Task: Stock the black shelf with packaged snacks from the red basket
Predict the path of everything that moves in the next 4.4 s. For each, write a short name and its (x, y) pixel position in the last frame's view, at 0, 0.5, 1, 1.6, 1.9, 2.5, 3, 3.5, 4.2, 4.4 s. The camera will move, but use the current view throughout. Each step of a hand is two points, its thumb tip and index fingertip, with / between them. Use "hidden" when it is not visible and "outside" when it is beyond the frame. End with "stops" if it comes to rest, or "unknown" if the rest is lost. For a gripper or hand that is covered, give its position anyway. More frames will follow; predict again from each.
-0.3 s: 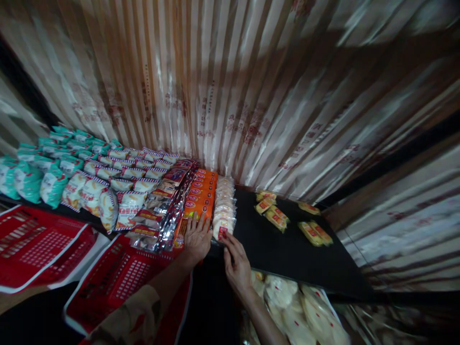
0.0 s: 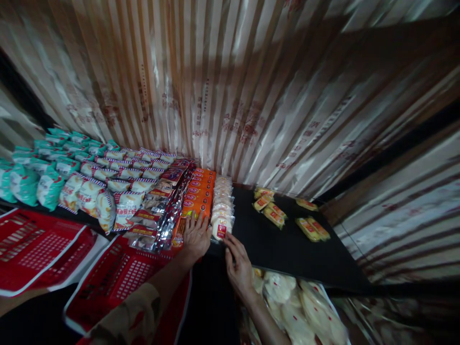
left hand: (210, 228)/(208, 217) (210, 227)/(207, 217) (209, 208)/(206, 200) (212, 200)/(208, 193) (212, 200)/(208, 193) (211, 199)/(207, 192) (210, 199)/(207, 193) (227, 219)/(235, 213) (237, 314)/(246, 321) (238, 315)/(249, 314)
right hand: (229, 250)/(222, 240) (233, 259)/(227, 249) (230, 258)/(224, 248) (233, 254)/(228, 245) (233, 254)/(228, 246) (233, 255)/(227, 247) (232, 254)/(228, 247) (242, 259)/(236, 252) (257, 297)/(251, 293) (267, 309)/(261, 306)

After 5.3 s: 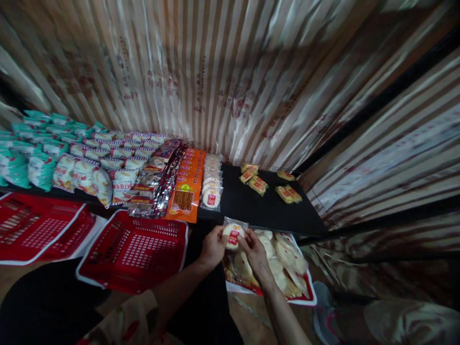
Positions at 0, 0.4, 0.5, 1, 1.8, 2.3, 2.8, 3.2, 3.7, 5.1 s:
round white rice cracker packet: (233, 235) (218, 210) (216, 207) (212, 205) (212, 205) (211, 204) (211, 204) (211, 204) (211, 204) hidden
round white rice cracker packet: hidden hidden hidden hidden hidden hidden (232, 234) (236, 244) (233, 235) (213, 209)
left hand: (225, 237)/(228, 233) (210, 226)/(213, 211) (207, 223)/(212, 209) (207, 222)/(210, 211) (208, 225)/(210, 211) (221, 250)/(227, 247) unknown
right hand: (239, 236)/(240, 230) (222, 211)/(224, 206) (219, 207)/(221, 203) (217, 204)/(219, 200) (218, 205)/(222, 199) (239, 239)/(237, 235) (237, 236)/(241, 231) (245, 243)/(245, 238) (243, 231)/(236, 237) (220, 211)/(219, 213)

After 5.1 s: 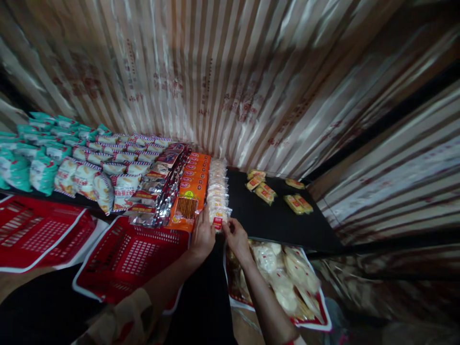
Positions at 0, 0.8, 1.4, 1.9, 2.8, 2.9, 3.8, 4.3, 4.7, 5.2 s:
round white rice cracker packet: hidden hidden hidden hidden hidden hidden hidden (261, 285) (262, 280) (262, 274)
left hand: (210, 225)/(210, 207) (214, 226)/(216, 218) (215, 226)/(218, 217) (214, 224)/(219, 214) (214, 222)/(218, 211) (214, 221)/(218, 210) (215, 219)/(218, 211) (238, 254)/(243, 249) (260, 280)/(249, 267) (255, 274)/(246, 266)
right hand: (225, 222)/(224, 223) (224, 222)/(226, 218) (211, 181)/(213, 172) (212, 172)/(215, 165) (211, 162)/(213, 159) (210, 163)/(213, 161) (223, 158)/(221, 155) (274, 228)/(268, 221) (277, 268)/(268, 264) (273, 268)/(263, 262)

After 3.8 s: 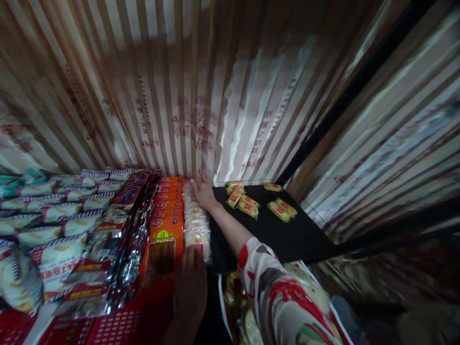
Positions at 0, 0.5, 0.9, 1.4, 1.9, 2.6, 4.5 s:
round white rice cracker packet: hidden outside (268, 337) (267, 323) (280, 340) outside outside
left hand: (195, 263)/(198, 250) (232, 311)/(237, 298) (266, 331)/(250, 313) (259, 323)/(247, 313) (261, 339)/(265, 320) outside/(254, 337) outside/(271, 335)
right hand: (192, 181)/(191, 177) (265, 255)/(256, 246) (281, 304)/(270, 300) (276, 305)/(264, 300) (282, 318)/(269, 308) outside/(288, 340) outside

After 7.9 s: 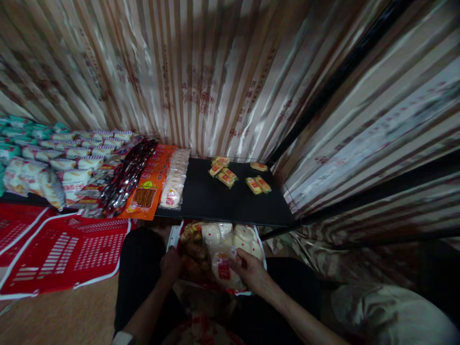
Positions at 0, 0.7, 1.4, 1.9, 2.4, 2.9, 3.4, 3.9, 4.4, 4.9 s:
round white rice cracker packet: (224, 268) (218, 232) (213, 191) (201, 159) (199, 156) stops
bunch of yellow snack packets: (223, 172) (223, 172) (223, 172) (223, 172) (223, 172) (223, 172) (225, 175) (242, 192) (239, 184) (239, 184)
left hand: (177, 257)/(175, 256) (207, 225)/(212, 228) (205, 198)/(202, 188) (205, 169)/(203, 165) (201, 162)/(202, 161) (200, 162)/(202, 161) (200, 164)/(201, 162) (204, 166)/(206, 165) (207, 230)/(212, 228) (199, 242)/(199, 230)
right hand: (227, 260)/(238, 268) (224, 233)/(225, 231) (217, 189)/(218, 191) (206, 159)/(204, 157) (205, 157)/(204, 156) (204, 156)/(205, 156) (212, 161)/(216, 155) (229, 171)/(231, 165) (215, 219)/(210, 218) (210, 234)/(210, 225)

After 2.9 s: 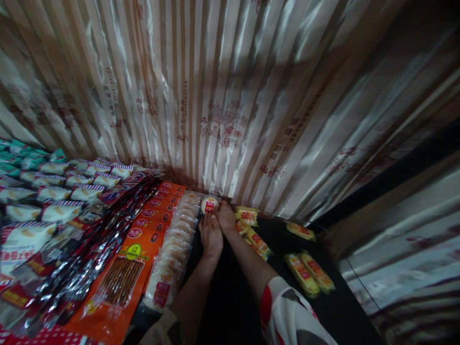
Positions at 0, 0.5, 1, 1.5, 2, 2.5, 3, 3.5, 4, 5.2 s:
round white rice cracker packet: hidden hidden hidden hidden outside outside outside outside outside (209, 212)
bunch of yellow snack packets: (251, 231) (248, 242) (279, 285) (272, 264) stops
left hand: (212, 218)/(215, 213) (212, 219)/(212, 214) (218, 227)/(219, 222) outside outside outside outside outside outside/(202, 319) (211, 235)/(208, 221)
right hand: (218, 206)/(219, 205) (228, 215)/(234, 205) (255, 239)/(257, 226) outside outside outside outside outside outside (216, 217)/(216, 216)

